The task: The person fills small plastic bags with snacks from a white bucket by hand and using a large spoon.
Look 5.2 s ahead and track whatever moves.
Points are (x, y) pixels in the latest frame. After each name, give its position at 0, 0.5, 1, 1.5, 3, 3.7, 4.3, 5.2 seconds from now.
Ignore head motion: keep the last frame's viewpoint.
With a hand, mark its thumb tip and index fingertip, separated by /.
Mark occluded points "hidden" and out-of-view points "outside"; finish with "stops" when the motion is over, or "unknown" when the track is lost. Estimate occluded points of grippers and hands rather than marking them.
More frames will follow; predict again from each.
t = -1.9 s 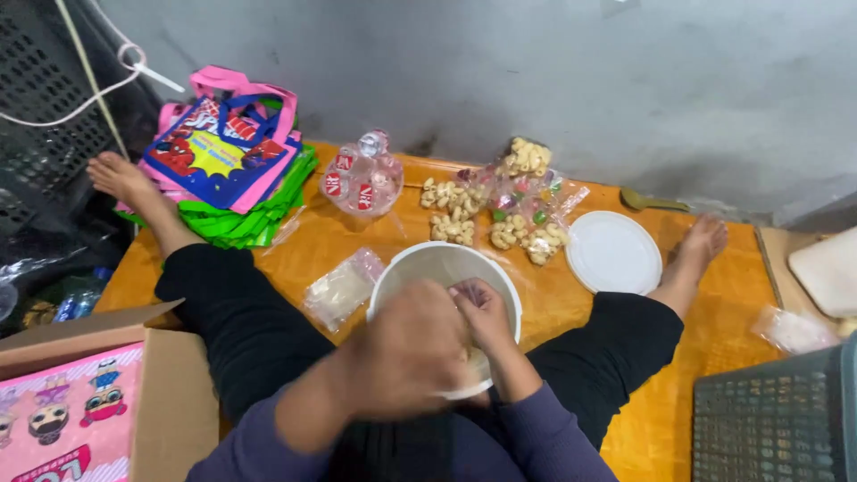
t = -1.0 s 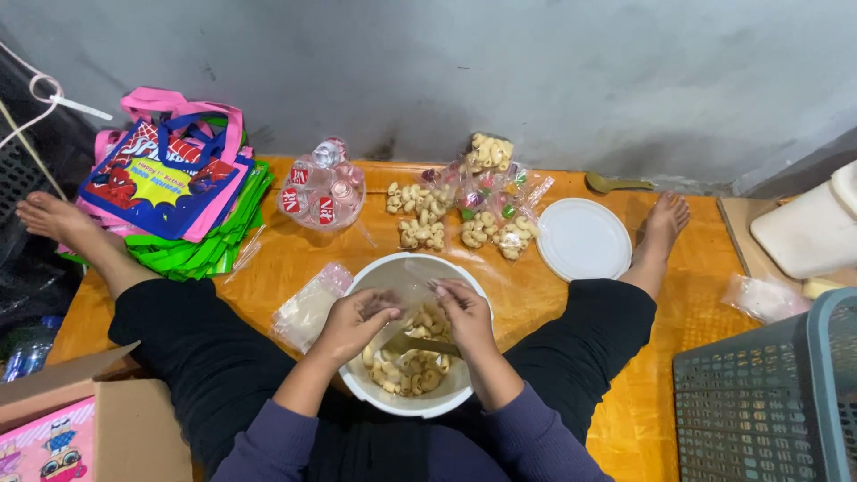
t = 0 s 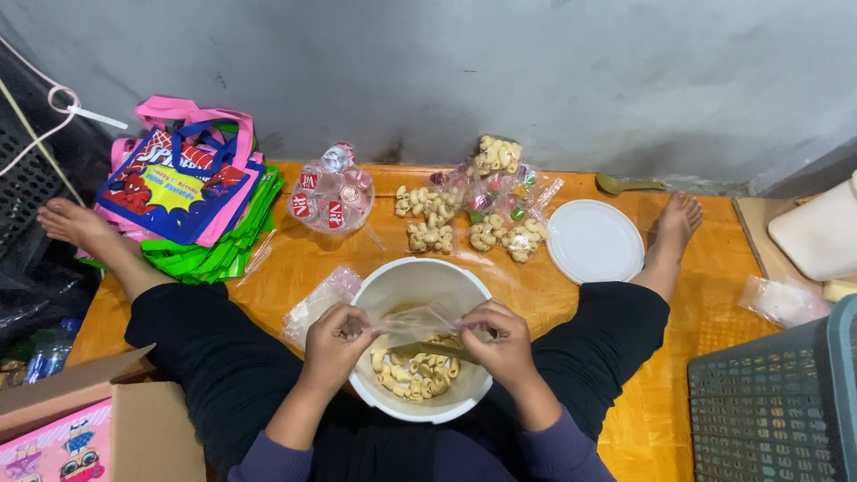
small clear plastic bag: (418, 323) (430, 364) (423, 380) (382, 307) (384, 314) (392, 318) (393, 317) (385, 311)
large olive-green spoon: (428, 349) (428, 349) (428, 349) (428, 349) (413, 348) (503, 327) (474, 313) (411, 353)
left hand: (382, 329)/(375, 318) (424, 402)/(421, 336) (433, 404)/(446, 370) (409, 337)/(379, 277) (408, 331)/(386, 281) (409, 339)/(394, 286) (409, 335)/(395, 286) (403, 323)/(389, 282)
right hand: (460, 325)/(456, 320) (455, 357)/(451, 355) (420, 406)/(414, 400) (441, 334)/(436, 305) (420, 321)/(419, 322) (571, 289)/(542, 304) (517, 329)/(501, 321) (414, 343)/(411, 343)

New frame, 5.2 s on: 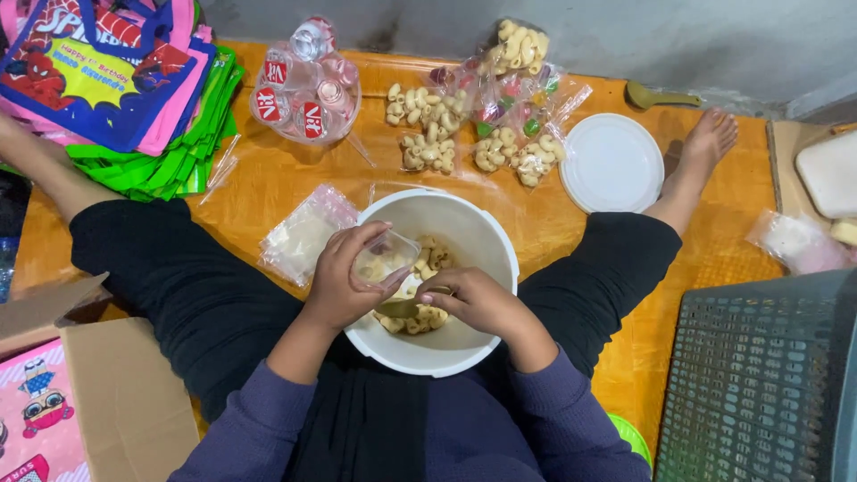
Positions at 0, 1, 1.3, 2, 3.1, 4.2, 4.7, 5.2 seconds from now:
small clear plastic bag: (384, 260) (386, 276) (399, 284) (396, 281) (393, 277) (399, 280) stops
large olive-green spoon: (412, 301) (448, 318) (520, 301) (513, 287) (477, 316) (473, 300) (440, 319) (437, 314)
left hand: (406, 273)/(389, 225) (409, 286)/(390, 240) (417, 294)/(402, 249) (418, 297)/(401, 245) (414, 293)/(401, 243) (419, 297)/(407, 244) stops
right hand: (418, 294)/(413, 292) (492, 254)/(467, 279) (625, 259)/(569, 282) (569, 318)/(543, 303) (530, 270)/(508, 290) (490, 309)/(486, 301) (431, 327)/(425, 320) (424, 322)/(423, 315)

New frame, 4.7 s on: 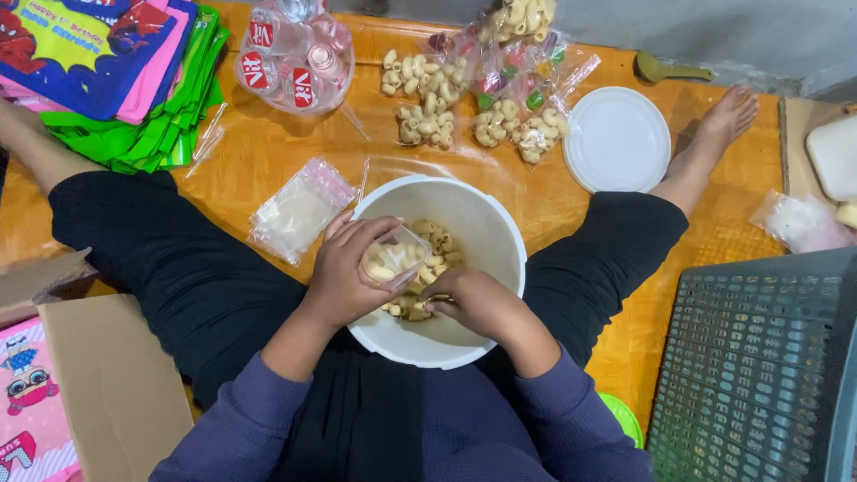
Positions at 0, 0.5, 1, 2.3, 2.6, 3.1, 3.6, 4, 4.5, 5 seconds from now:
large olive-green spoon: (437, 299) (433, 293) (435, 295) (509, 291) (505, 273) (421, 308) (438, 295) (494, 288) (454, 288) (429, 302)
right hand: (427, 307)/(421, 300) (420, 301)/(419, 294) (448, 264)/(443, 276) (593, 377)/(566, 334) (560, 302)/(534, 283) (410, 318)/(407, 316) (454, 265)/(445, 283) (591, 222)/(539, 260) (458, 289)/(459, 284) (425, 308)/(423, 304)

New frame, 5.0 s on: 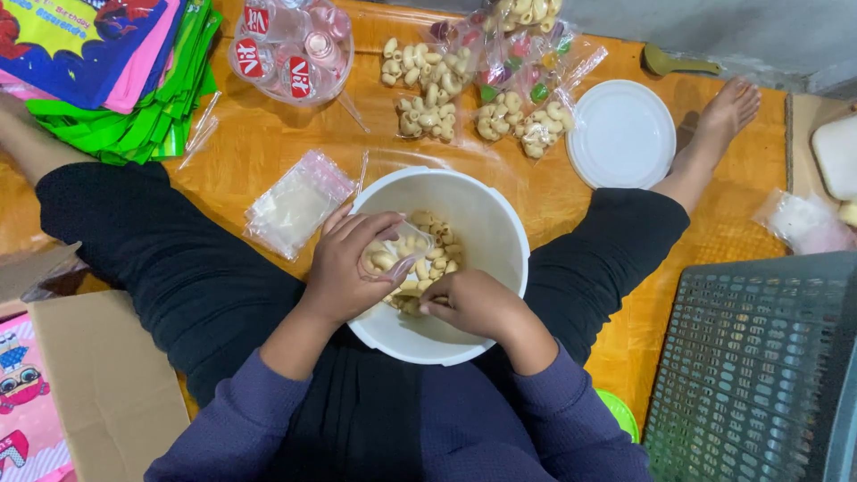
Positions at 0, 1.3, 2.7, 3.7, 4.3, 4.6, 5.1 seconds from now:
large olive-green spoon: (428, 303) (518, 283) (425, 305) (474, 285) (539, 316) (477, 277) (419, 303)
right hand: (425, 308)/(423, 304) (617, 344)/(570, 312) (418, 313)/(413, 309) (568, 225)/(518, 250) (620, 416)/(588, 343) (494, 279)/(492, 278) (428, 310)/(420, 308)

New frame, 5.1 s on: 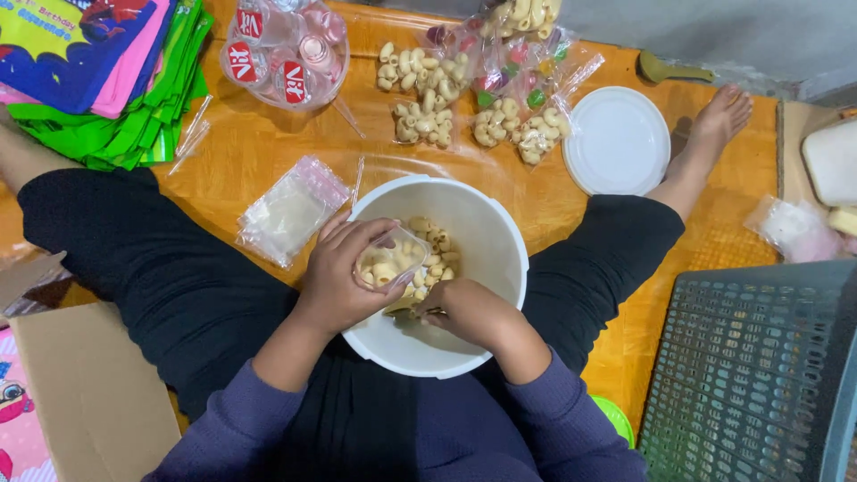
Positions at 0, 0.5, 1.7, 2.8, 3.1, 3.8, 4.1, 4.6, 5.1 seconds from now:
large olive-green spoon: (415, 313) (415, 309) (414, 309) (531, 303) (544, 292) (422, 305) (430, 309) (473, 308) (547, 297)
right hand: (425, 321)/(416, 318) (426, 308)/(419, 305) (416, 313)/(416, 307) (656, 379)/(593, 340) (613, 358)/(589, 315) (416, 314)/(417, 310) (418, 292)/(418, 296) (555, 241)/(504, 271) (687, 358)/(609, 331)

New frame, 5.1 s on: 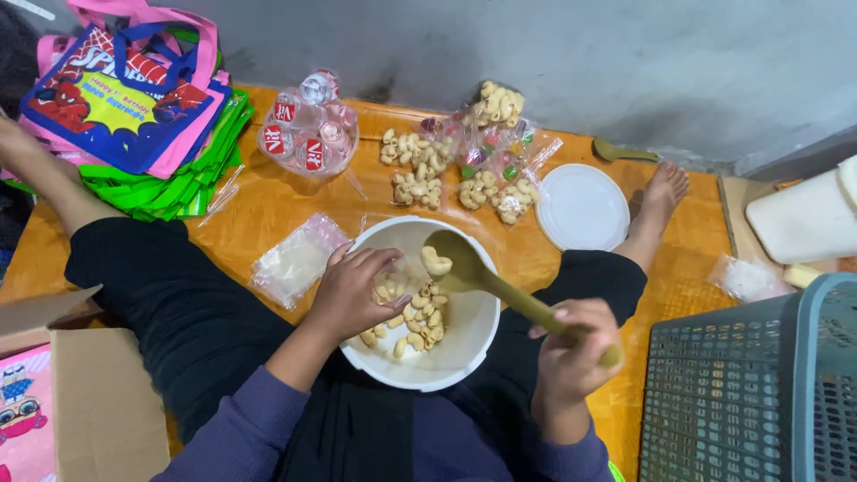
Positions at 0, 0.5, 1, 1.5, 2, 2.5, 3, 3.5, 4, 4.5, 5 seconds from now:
small clear plastic bag: (395, 283) (391, 281) (392, 269) (391, 273) (393, 277) (392, 277) (391, 275) (373, 264) (383, 276) stops
large olive-green spoon: (512, 295) (468, 309) (402, 344) (410, 341) (417, 333) (407, 332) (424, 310) (479, 308) (490, 284) (440, 279) (418, 335)
left hand: (406, 300)/(400, 256) (404, 295)/(399, 252) (394, 272)/(401, 254) (398, 276)/(399, 255) (400, 282)/(399, 257) (402, 279)/(399, 255) (401, 280)/(398, 255) (388, 277)/(368, 236) (406, 296)/(393, 250) (378, 275)/(395, 258) (398, 273)/(396, 257)
right hand: (619, 332)/(563, 321) (479, 308)/(480, 306) (408, 359)/(404, 352) (404, 337)/(408, 333) (410, 338)/(412, 332) (404, 324)/(409, 324) (449, 286)/(444, 298) (530, 292)/(520, 301) (548, 324)/(532, 320) (440, 301)/(433, 294) (417, 319)/(415, 321)

